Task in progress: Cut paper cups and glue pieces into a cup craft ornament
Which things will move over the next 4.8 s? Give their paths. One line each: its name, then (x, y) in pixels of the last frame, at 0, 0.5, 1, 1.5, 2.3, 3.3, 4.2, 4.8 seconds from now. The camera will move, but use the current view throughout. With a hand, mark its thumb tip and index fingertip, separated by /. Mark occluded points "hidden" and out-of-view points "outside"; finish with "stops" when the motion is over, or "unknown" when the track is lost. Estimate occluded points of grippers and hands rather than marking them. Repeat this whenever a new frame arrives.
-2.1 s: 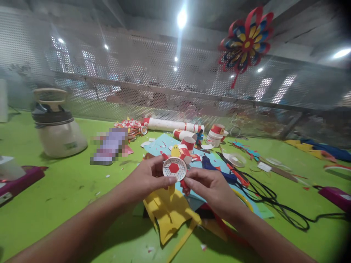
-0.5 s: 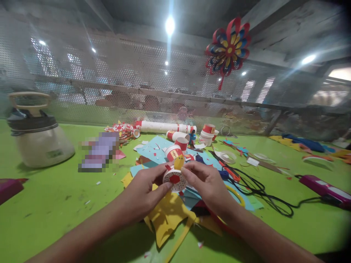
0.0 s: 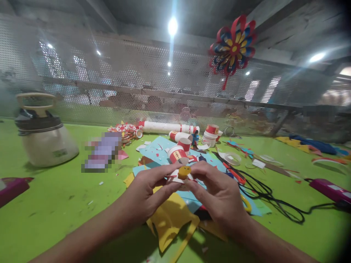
round paper-cup turtle ornament: (180, 178) (183, 181) (181, 178) (182, 183) (178, 185) (179, 180) (181, 176) (183, 171)
left hand: (180, 184)/(187, 169) (178, 186)/(189, 173) (177, 180)/(187, 172) (182, 182)/(189, 180) (178, 176)/(181, 184) (168, 165)/(175, 174) (179, 188)/(182, 175) (170, 174)/(177, 168)
right hand: (188, 184)/(185, 177) (192, 186)/(188, 179) (194, 186)/(191, 174) (191, 177)/(191, 178) (185, 175)/(182, 180) (187, 169)/(185, 174) (189, 166)/(188, 171) (191, 162)/(186, 165)

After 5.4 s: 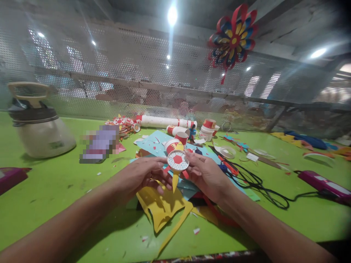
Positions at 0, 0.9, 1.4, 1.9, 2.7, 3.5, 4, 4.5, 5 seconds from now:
round paper-cup turtle ornament: (178, 161) (173, 167) (173, 167) (171, 168) (164, 170) (164, 177) (165, 188) (166, 183) (172, 165)
left hand: (167, 164)/(176, 165) (171, 165)/(176, 168) (171, 165)/(174, 170) (171, 164)/(174, 169) (167, 160)/(169, 169) (170, 166)/(168, 174) (173, 177)/(171, 186) (166, 159)/(172, 173) (163, 153)/(170, 159)
right hand: (185, 152)/(180, 157) (187, 167)/(184, 163) (186, 167)/(181, 167) (179, 167)/(175, 172) (172, 176)/(168, 180) (177, 168)/(173, 172) (172, 176)/(173, 179) (173, 174)/(174, 171) (182, 159)/(182, 158)

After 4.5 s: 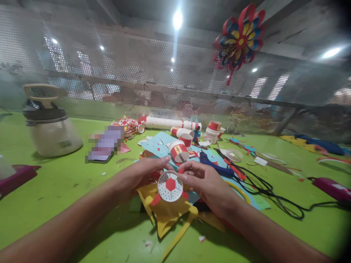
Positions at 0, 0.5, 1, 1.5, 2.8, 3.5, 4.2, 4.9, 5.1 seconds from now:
round paper-cup turtle ornament: (171, 186) (177, 167) (175, 170) (178, 171) (174, 174) (175, 177) (181, 161) (176, 162) (176, 162)
left hand: (171, 161)/(176, 175) (168, 154)/(175, 162) (172, 163)/(178, 165) (176, 167)/(179, 169) (174, 165)/(176, 166) (175, 168)/(178, 172) (169, 157)/(180, 166) (181, 172)/(184, 164) (180, 172)/(183, 165)
right hand: (178, 177)/(179, 174) (187, 162)/(188, 160) (183, 166)/(184, 165) (191, 161)/(189, 167) (191, 157)/(189, 168) (181, 173)/(179, 164) (187, 159)/(187, 154) (180, 166)/(181, 161) (180, 165)/(180, 162)

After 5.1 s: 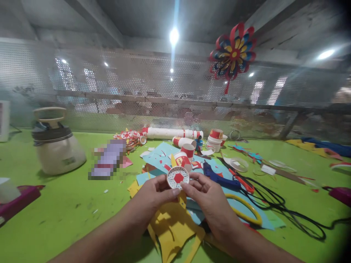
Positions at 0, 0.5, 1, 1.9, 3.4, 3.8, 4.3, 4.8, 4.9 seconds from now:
round paper-cup turtle ornament: (178, 178) (177, 179) (177, 180) (175, 188) (174, 185) (172, 182) (171, 182) (178, 192) (175, 208)
left hand: (183, 190)/(186, 181) (181, 191)/(186, 181) (178, 185)/(184, 182) (173, 177)/(183, 181) (183, 195)/(181, 178) (180, 191)/(177, 173) (182, 192)/(171, 172) (167, 170)/(172, 169) (171, 176)/(174, 178)
right hand: (182, 182)/(183, 178) (189, 175)/(179, 178) (187, 179)/(185, 187) (187, 182)/(182, 190) (184, 183)/(183, 197) (186, 180)/(185, 197) (179, 186)/(178, 191) (180, 191)/(185, 195) (177, 201)/(182, 203)

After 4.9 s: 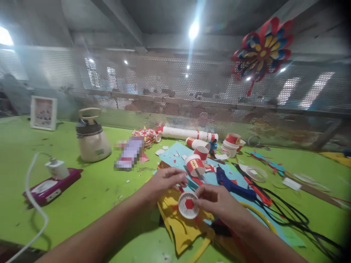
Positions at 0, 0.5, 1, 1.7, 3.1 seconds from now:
round paper-cup turtle ornament: (189, 205) (195, 210) (189, 203) (190, 185) (182, 174)
left hand: (187, 177)/(189, 179) (193, 206)/(195, 199) (190, 191)/(193, 194) (188, 171)/(190, 168) (189, 180)/(190, 177)
right hand: (191, 200)/(195, 202) (193, 193)/(194, 193) (203, 180)/(197, 193) (199, 188)/(195, 192) (219, 180)/(218, 185)

